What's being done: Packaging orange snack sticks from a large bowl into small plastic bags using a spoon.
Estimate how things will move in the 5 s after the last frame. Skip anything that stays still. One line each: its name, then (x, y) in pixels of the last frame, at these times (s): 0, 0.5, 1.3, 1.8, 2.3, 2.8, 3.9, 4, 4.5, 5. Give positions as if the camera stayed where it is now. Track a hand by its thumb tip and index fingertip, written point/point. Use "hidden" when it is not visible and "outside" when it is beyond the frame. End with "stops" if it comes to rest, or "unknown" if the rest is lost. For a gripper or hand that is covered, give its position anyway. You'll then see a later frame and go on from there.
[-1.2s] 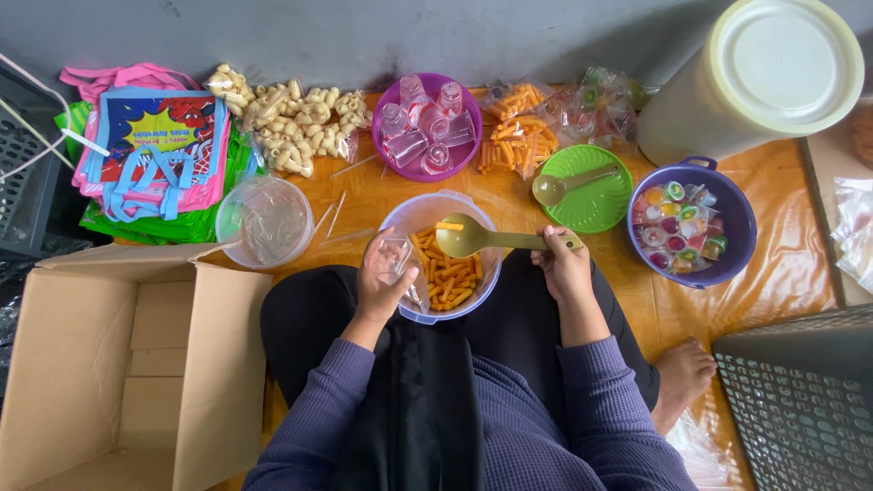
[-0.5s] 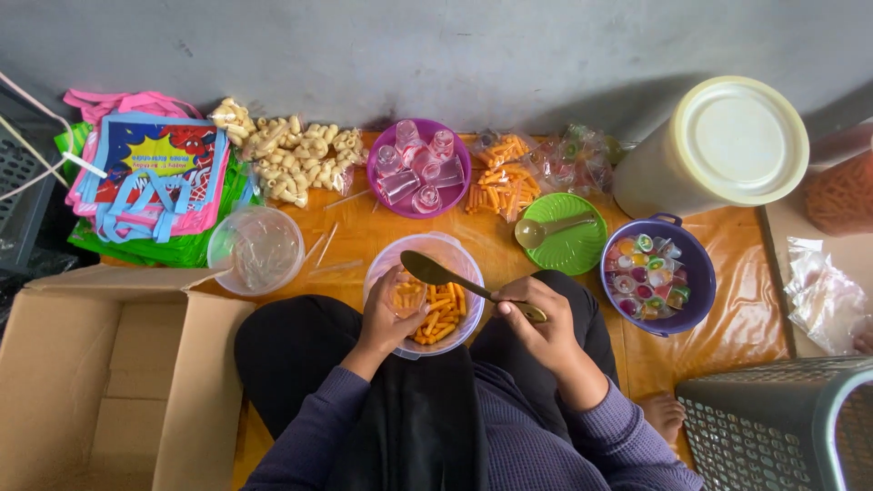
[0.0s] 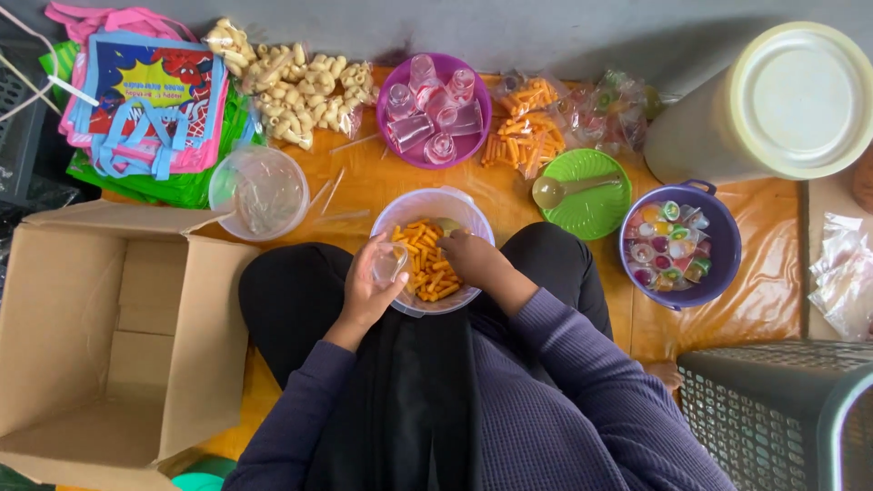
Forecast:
olive green plastic spoon: (449, 230) (477, 264) (504, 248) (506, 257) (504, 248) (477, 249) (473, 251) (490, 243) (486, 247) (432, 279)
small clear plastic bag: (389, 266) (392, 264) (402, 267) (404, 269) (405, 269) (386, 265) (375, 267) (388, 268) (395, 264) (328, 268)
left hand: (408, 276)/(381, 234) (408, 272)/(384, 230) (419, 279)/(400, 235) (420, 282)/(402, 240) (418, 285)/(400, 240) (406, 276)/(379, 232) (394, 283)/(366, 236) (410, 285)/(383, 236) (414, 280)/(389, 232) (348, 273)/(307, 232)
right hand: (454, 252)/(450, 251) (497, 236)/(484, 243) (563, 239)/(544, 241) (564, 238)/(544, 243) (569, 235)/(546, 240) (498, 246)/(490, 244) (522, 236)/(506, 240) (549, 235)/(529, 238) (531, 265)/(509, 258) (428, 281)/(430, 274)

